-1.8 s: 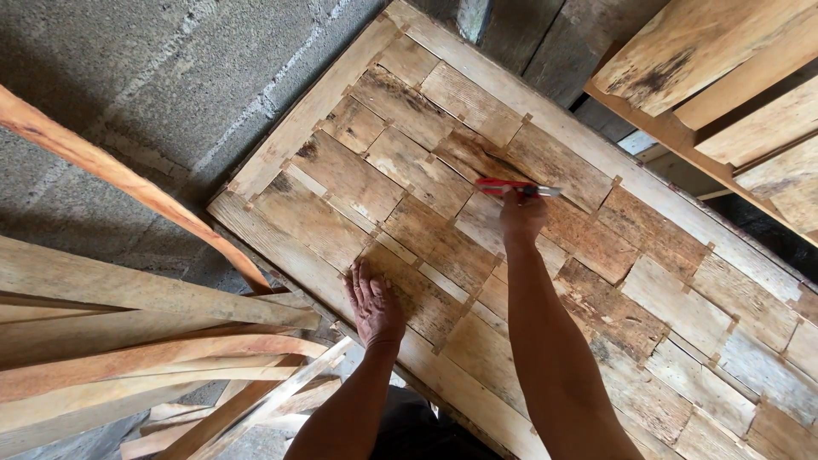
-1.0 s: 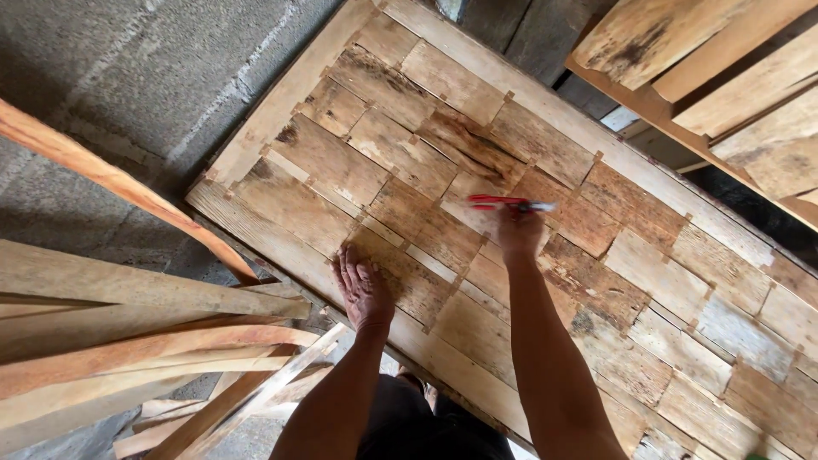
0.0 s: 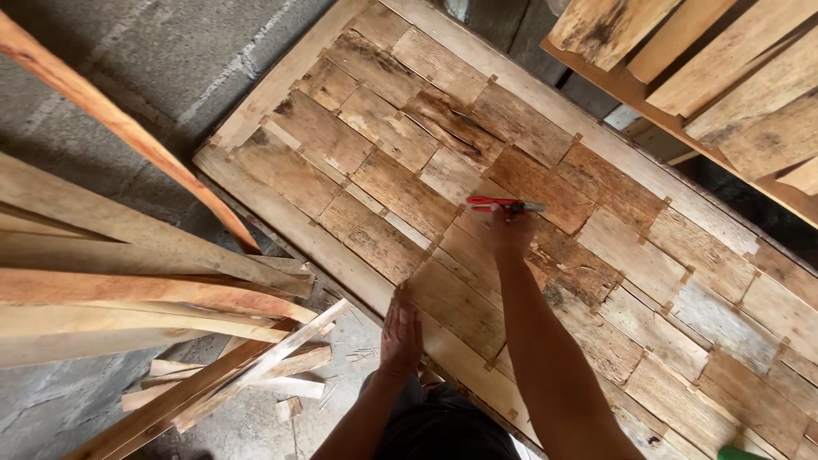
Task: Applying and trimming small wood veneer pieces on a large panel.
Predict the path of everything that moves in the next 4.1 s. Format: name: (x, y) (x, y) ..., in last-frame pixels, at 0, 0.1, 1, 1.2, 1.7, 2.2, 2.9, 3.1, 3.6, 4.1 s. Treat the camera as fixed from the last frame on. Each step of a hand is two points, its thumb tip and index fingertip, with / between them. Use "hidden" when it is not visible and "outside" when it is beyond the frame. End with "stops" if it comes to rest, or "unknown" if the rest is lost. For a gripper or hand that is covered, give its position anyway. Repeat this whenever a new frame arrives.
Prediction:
red utility knife: (504, 204) (492, 205) (497, 210) (472, 220) (474, 236) (476, 242) (464, 252) (462, 250) (443, 270) (443, 281)
left hand: (416, 311)/(412, 295) (416, 314)/(412, 293) (411, 312)/(407, 287) (413, 312)/(408, 287) (413, 315)/(411, 295) (410, 316)/(409, 300) (406, 327)/(407, 313) (405, 327)/(405, 316) (405, 330)/(405, 320) (402, 336)/(404, 323)
right hand: (495, 203)/(503, 210) (479, 209)/(493, 221) (487, 210)/(498, 214) (461, 226)/(464, 222) (461, 237)/(470, 242) (465, 245)/(472, 249) (452, 255)/(459, 256) (450, 253)/(455, 256) (435, 278)/(436, 275) (432, 284)/(438, 285)

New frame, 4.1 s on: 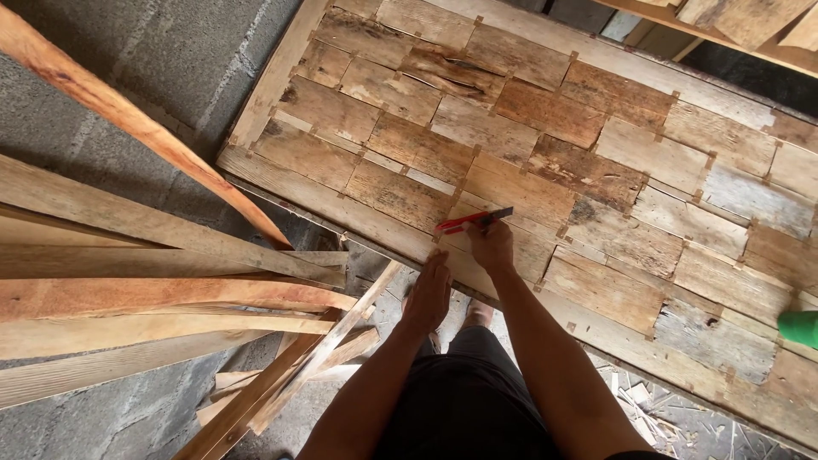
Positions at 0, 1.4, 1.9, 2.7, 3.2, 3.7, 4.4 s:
red utility knife: (476, 220) (566, 278) (628, 292) (650, 314) (585, 252) (604, 239) (616, 280)
left hand: (449, 276)/(448, 264) (519, 307)/(523, 294) (550, 311)/(557, 299) (560, 287)/(557, 276) (562, 306)/(559, 295) (563, 310)/(562, 295) (575, 286)/(568, 288)
right hand: (465, 224)/(472, 225) (565, 284)/(570, 288) (630, 292)/(631, 295) (651, 314)/(652, 316) (590, 259)/(595, 263) (612, 241)/(611, 244) (621, 296)/(621, 292)

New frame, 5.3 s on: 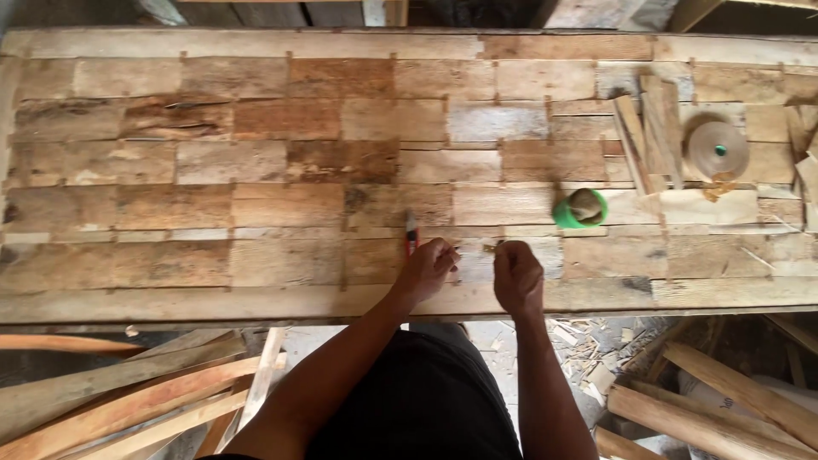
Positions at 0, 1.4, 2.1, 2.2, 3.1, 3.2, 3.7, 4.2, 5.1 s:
small strip of brown paper tape: (486, 248) (583, 196) (595, 193) (594, 194) (592, 195) (587, 194) (585, 195) (581, 195) (466, 214)
left hand: (457, 254)/(453, 258) (588, 195)/(548, 193) (583, 186)/(563, 181) (584, 184)/(572, 184) (583, 194)/(576, 192) (581, 195)/(573, 195) (580, 191)/(571, 192) (576, 194)/(569, 195) (455, 204)/(456, 207)
right hand: (499, 250)/(500, 251) (601, 192)/(600, 200) (608, 193)/(604, 196) (606, 195)/(601, 198) (616, 189)/(606, 187) (611, 193)/(615, 186) (596, 194)/(609, 184) (596, 190)/(616, 176) (467, 204)/(467, 205)

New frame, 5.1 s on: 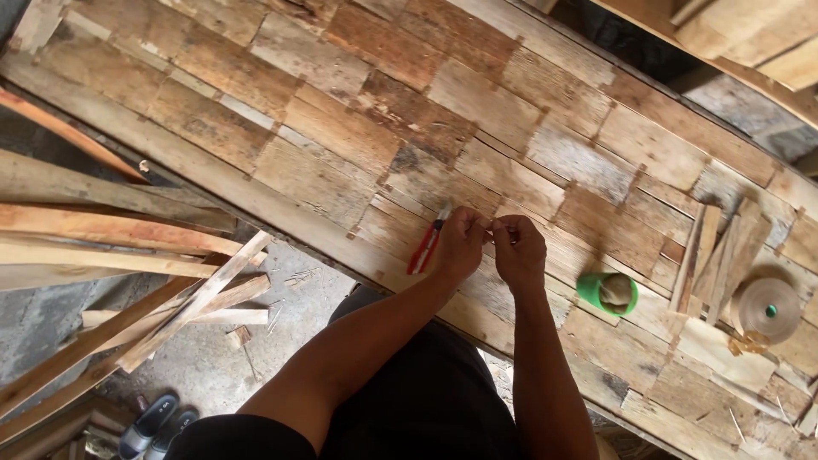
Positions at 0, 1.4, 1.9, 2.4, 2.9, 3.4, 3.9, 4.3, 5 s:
red utility knife: (429, 239) (429, 239) (429, 239) (429, 239) (429, 239) (429, 239) (430, 231) (437, 235) (418, 168)
small strip of brown paper tape: (489, 233) (364, 186) (365, 183) (361, 184) (361, 179) (362, 177) (368, 184) stops
left hand: (485, 217)/(484, 221) (397, 237)/(376, 201) (395, 236)/(376, 198) (395, 235)/(375, 197) (393, 235)/(375, 201) (396, 232)/(377, 194) (378, 208)/(356, 179) (373, 204)/(356, 172) (367, 201)/(354, 169)
right hand: (496, 223)/(496, 224) (378, 186)/(384, 186) (378, 185)/(383, 185) (369, 187)/(390, 180) (369, 182)/(389, 180) (371, 180)/(390, 174) (415, 239)/(447, 242) (425, 243)/(443, 249) (391, 181)/(393, 185)

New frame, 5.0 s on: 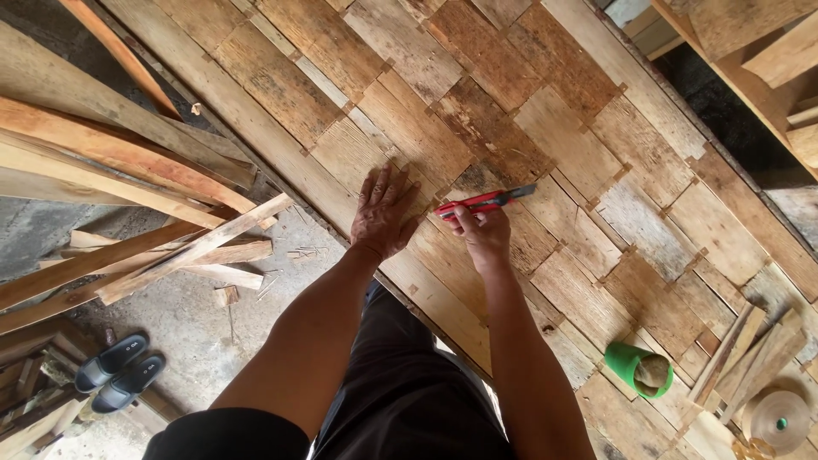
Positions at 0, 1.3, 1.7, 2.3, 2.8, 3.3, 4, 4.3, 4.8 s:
red utility knife: (486, 201) (478, 195) (475, 197) (472, 190) (470, 188) (477, 188) (465, 191) (468, 192) (489, 195)
right hand: (457, 206)/(455, 210) (459, 193)/(463, 194) (453, 197)/(459, 194) (447, 192)/(448, 193) (446, 193)/(450, 190) (454, 188)/(459, 186) (442, 195)/(449, 190) (445, 196)/(451, 194) (466, 194)/(469, 191)

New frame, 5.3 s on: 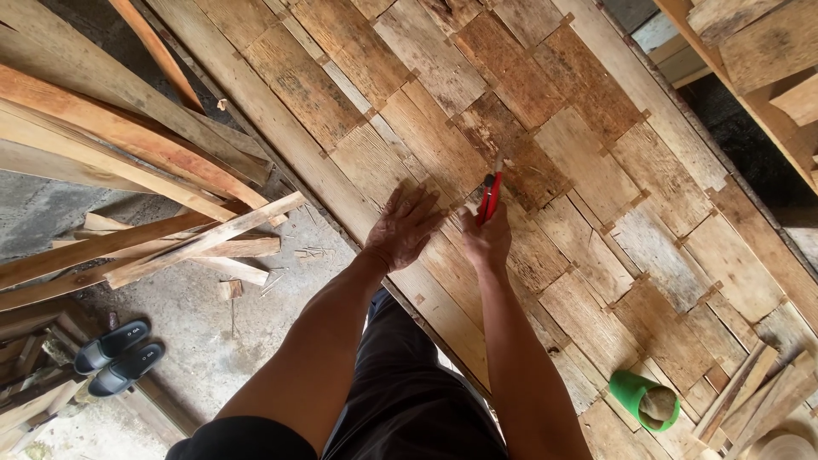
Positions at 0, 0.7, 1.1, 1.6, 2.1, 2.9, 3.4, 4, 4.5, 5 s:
red utility knife: (492, 194) (480, 183) (479, 182) (479, 182) (481, 184) (484, 183) (535, 198) (507, 204) (503, 204) (497, 211)
right hand: (464, 206)/(482, 209) (450, 208)/(480, 205) (451, 209)/(482, 205) (452, 208)/(481, 205) (449, 207)/(487, 188) (454, 202)/(483, 198) (525, 200)/(513, 207) (480, 198)/(479, 199) (477, 204)/(484, 203) (470, 210)/(472, 212)

